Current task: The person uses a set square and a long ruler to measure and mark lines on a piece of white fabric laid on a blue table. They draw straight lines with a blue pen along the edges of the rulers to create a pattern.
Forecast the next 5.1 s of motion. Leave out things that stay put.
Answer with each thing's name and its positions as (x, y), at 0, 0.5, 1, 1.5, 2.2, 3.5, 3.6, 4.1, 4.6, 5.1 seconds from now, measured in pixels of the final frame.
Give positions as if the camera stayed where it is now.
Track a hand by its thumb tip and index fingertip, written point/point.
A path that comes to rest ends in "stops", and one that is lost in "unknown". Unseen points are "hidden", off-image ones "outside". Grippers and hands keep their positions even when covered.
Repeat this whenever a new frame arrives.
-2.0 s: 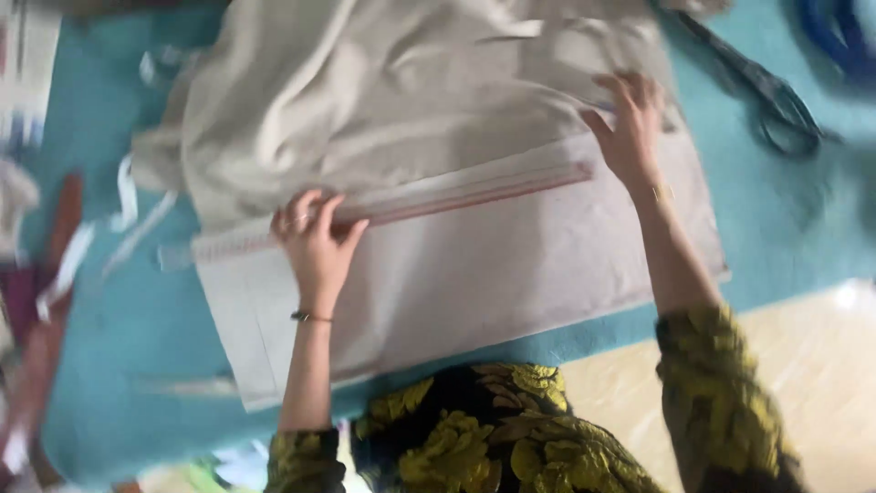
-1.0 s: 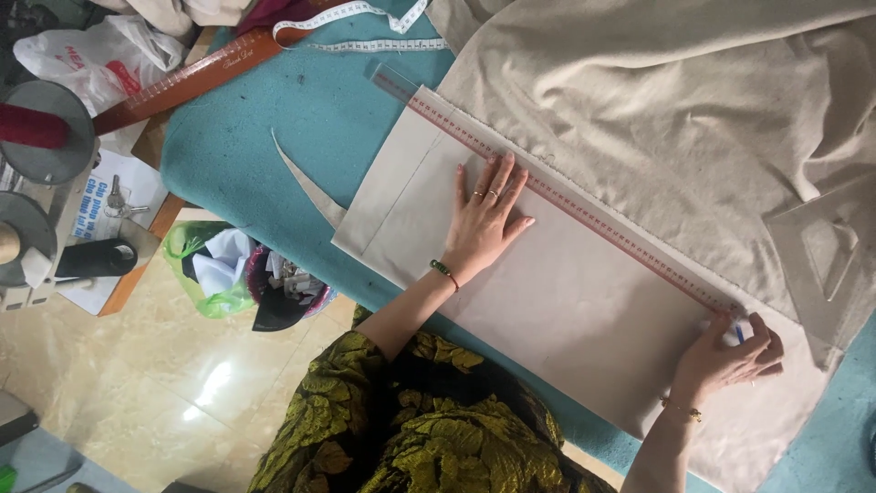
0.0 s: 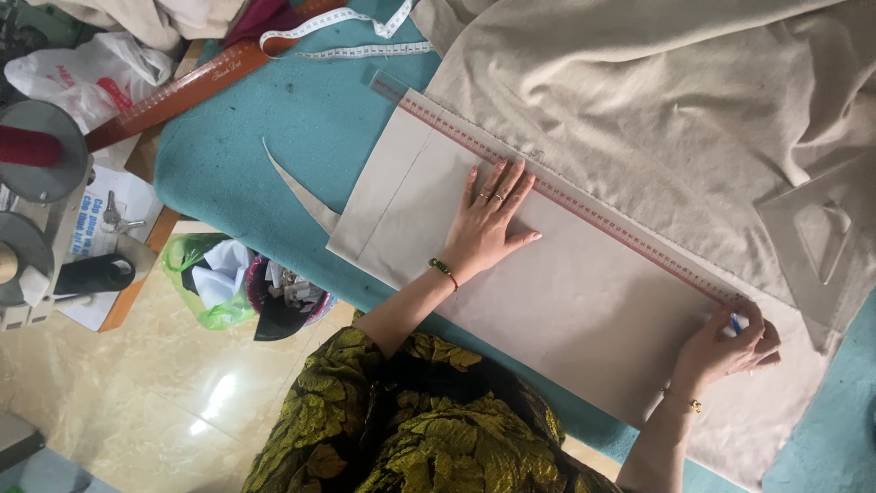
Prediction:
blue pen: (735, 325) (761, 343) (799, 358) (789, 354) (772, 338) (719, 306) (691, 287) (666, 268) (671, 270) (584, 214)
left hand: (541, 234)/(531, 175) (549, 236)/(543, 178) (549, 241)/(561, 196) (550, 240)/(556, 194) (550, 238)/(557, 191) (545, 240)/(554, 193) (545, 238)/(556, 193) (545, 237)/(553, 192) (548, 237)/(556, 191) (529, 225)/(530, 170)
right hand: (732, 310)/(742, 303) (774, 333)/(785, 317) (804, 349)/(793, 346) (801, 348)/(783, 345) (781, 333)/(763, 324) (722, 296)/(702, 294) (691, 277)/(676, 277) (664, 257)/(653, 255) (675, 260)/(656, 260) (580, 206)/(578, 210)

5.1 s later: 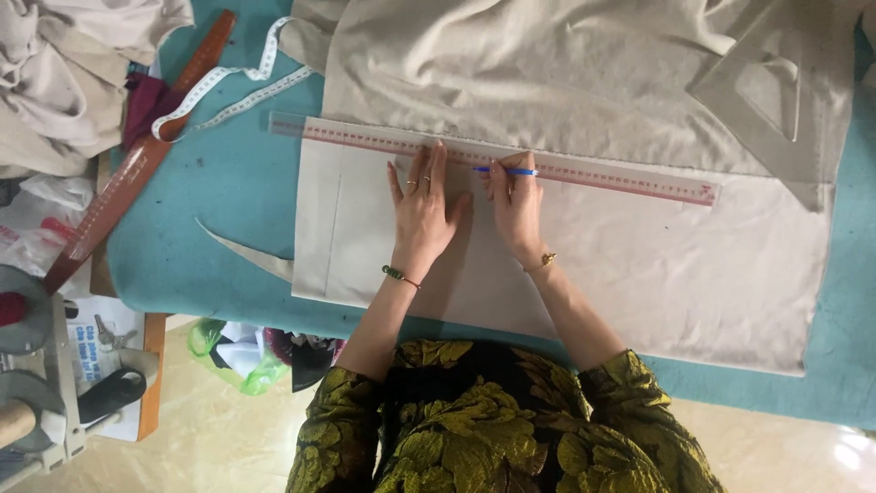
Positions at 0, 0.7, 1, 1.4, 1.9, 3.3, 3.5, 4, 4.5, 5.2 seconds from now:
long clear ruler with red markings: (490, 159) (486, 160) (486, 159) (488, 159) (489, 158) hidden (592, 246) (659, 329) (675, 350) (680, 338)
blue pen: (504, 170) (483, 170) (481, 171) (482, 171) (508, 173) (539, 423) (593, 439) (661, 457) (719, 452) (747, 426)
left hand: (466, 199)/(441, 148) (430, 189)/(435, 144) (430, 189)/(435, 144) (432, 191)/(436, 145) (433, 189)/(436, 144) (498, 164)/(488, 167) (616, 244)/(607, 245) (676, 288)/(696, 241) (691, 301)/(702, 231) (692, 312)/(712, 233)
right hand: (497, 165)/(497, 168) (475, 165)/(478, 168) (471, 167)/(475, 170) (473, 167)/(477, 172) (515, 156)/(496, 164) (539, 409)/(520, 387) (594, 423)/(578, 414) (645, 430)/(643, 450) (705, 425)/(706, 426) (747, 410)/(747, 408)

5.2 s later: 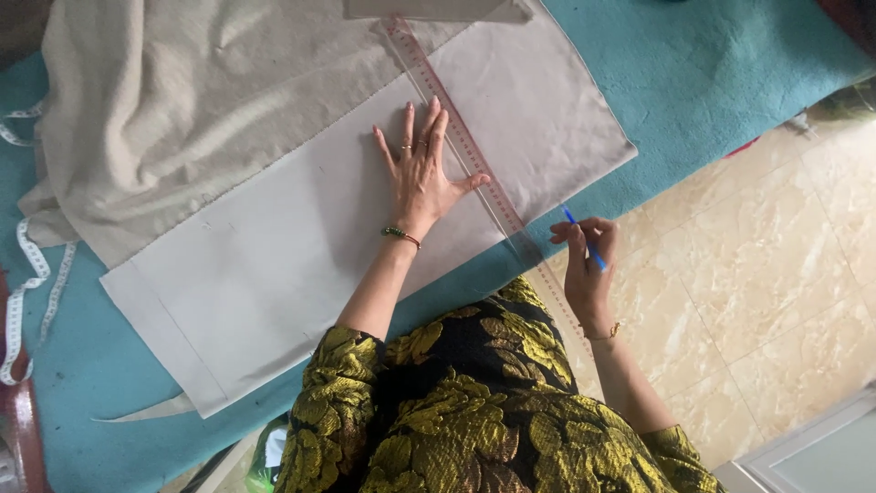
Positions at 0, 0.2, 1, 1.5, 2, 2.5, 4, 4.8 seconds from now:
long clear ruler with red markings: (500, 208) (496, 204) (493, 203) (499, 208) (481, 220) (479, 219) stops
blue pen: (586, 238) (563, 194) (474, 97) (616, 252) (546, 296) (540, 285) (502, 163) (525, 231)
left hand: (492, 181)/(444, 110) (491, 181)/(444, 109) (489, 177)/(443, 114) (488, 178)/(446, 111) (463, 174)/(425, 121) (455, 171)/(422, 127) (457, 191)/(422, 128) (460, 190)/(421, 127)
right hand: (574, 226)/(578, 224) (549, 184)/(546, 185) (469, 94)/(470, 97) (607, 250)/(589, 251) (529, 292)/(525, 285) (526, 287)/(522, 280) (494, 160)/(482, 157) (506, 227)/(500, 231)

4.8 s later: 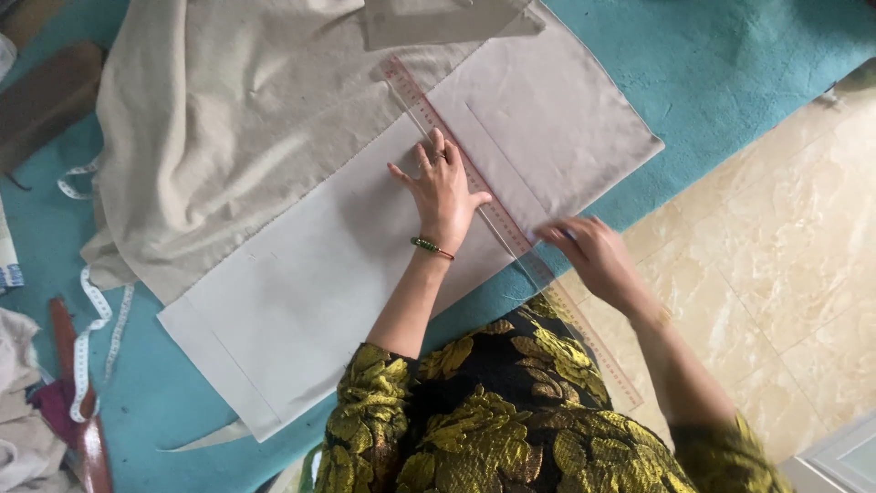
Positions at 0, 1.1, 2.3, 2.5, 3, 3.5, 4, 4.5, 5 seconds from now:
long clear ruler with red markings: (511, 233) (416, 288) (406, 290) (406, 288) (408, 292) (417, 301) (418, 299) (416, 295) (420, 292)
blue pen: (561, 233) (492, 366) (473, 363) (472, 360) (473, 361) (504, 351) (376, 239) (347, 204) (441, 335)
left hand: (489, 198)/(447, 142) (385, 252)/(351, 209) (379, 251)/(345, 211) (378, 253)/(345, 210) (377, 252)/(343, 213) (395, 266)/(351, 211) (403, 270)/(355, 214) stops
right hand: (542, 231)/(535, 235) (475, 358)/(472, 351) (458, 355)/(462, 345) (458, 354)/(461, 345) (458, 355)/(461, 345) (494, 338)/(487, 325) (382, 242)/(371, 229) (350, 207)/(341, 196) (441, 333)/(440, 333)

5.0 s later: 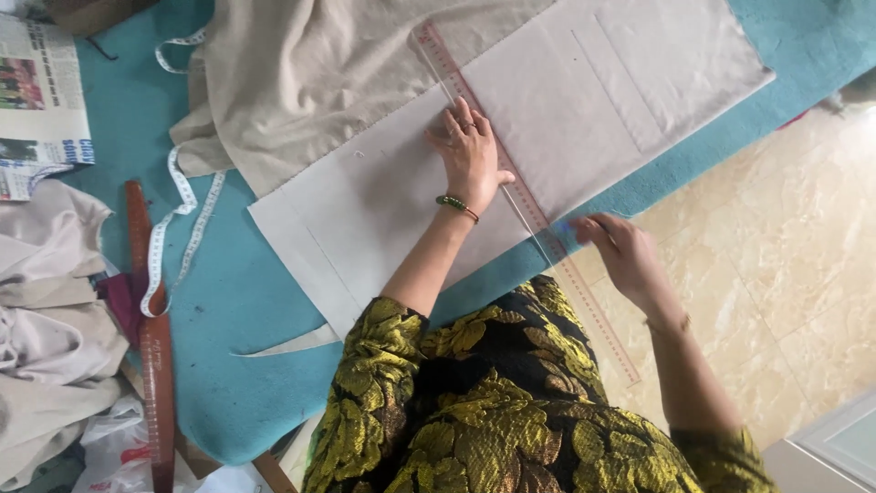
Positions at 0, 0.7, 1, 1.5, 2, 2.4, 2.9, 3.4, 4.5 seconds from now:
long clear ruler with red markings: (527, 205) (532, 218) (529, 210) (488, 249) (462, 295) (458, 293) stops
blue pen: (578, 229) (590, 279) (592, 272) (559, 312) (534, 366) (520, 356) (514, 353) (447, 234) (518, 317)
left hand: (510, 179)/(474, 115) (499, 181)/(461, 135) (410, 213)/(366, 187) (317, 238)/(272, 223) (407, 221)/(374, 173) (412, 217)/(377, 169) (411, 216)/(376, 169) (409, 217)/(377, 171) (418, 222)/(378, 172)
right hand: (582, 224)/(572, 231) (576, 273)/(566, 266) (576, 265)/(566, 260) (541, 301)/(531, 300) (516, 353)/(510, 349) (501, 340)/(496, 336) (493, 337)/(492, 329) (473, 210)/(449, 208) (535, 297)/(517, 306)

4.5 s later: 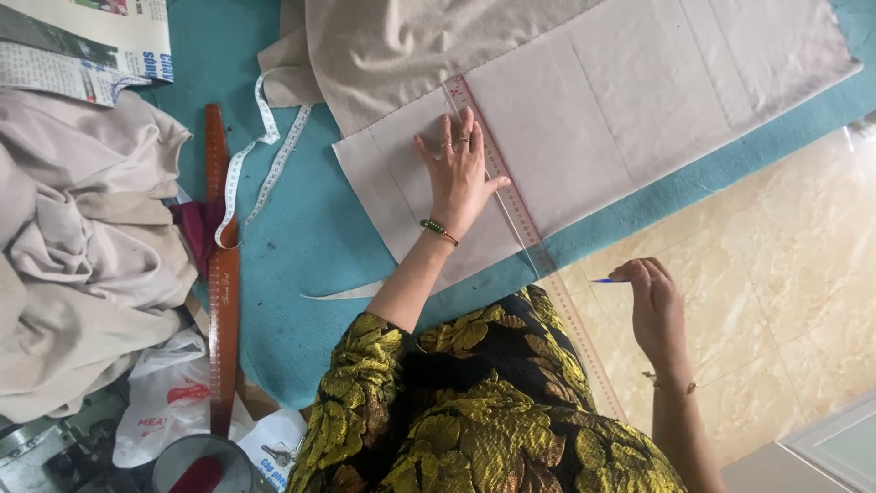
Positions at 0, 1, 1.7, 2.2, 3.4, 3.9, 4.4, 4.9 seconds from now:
long clear ruler with red markings: (539, 257) (579, 230) (683, 166) (681, 158) (713, 167) (655, 200) (645, 208) (650, 210)
blue pen: (612, 281) (627, 268) (734, 210) (726, 200) (742, 202) (690, 232) (675, 238) (680, 238)
left hand: (509, 181)/(476, 125) (528, 167)/(487, 123) (631, 100)/(609, 45) (631, 98)/(605, 48) (680, 99)/(678, 45) (609, 130)/(598, 90) (606, 132)/(598, 93) (610, 135)/(604, 98)
right hand: (636, 260)/(609, 271) (610, 255)/(600, 247) (718, 196)/(702, 196) (712, 192)/(705, 195) (720, 194)/(725, 194) (666, 220)/(673, 217) (654, 226)/(661, 223) (662, 226)/(666, 222)

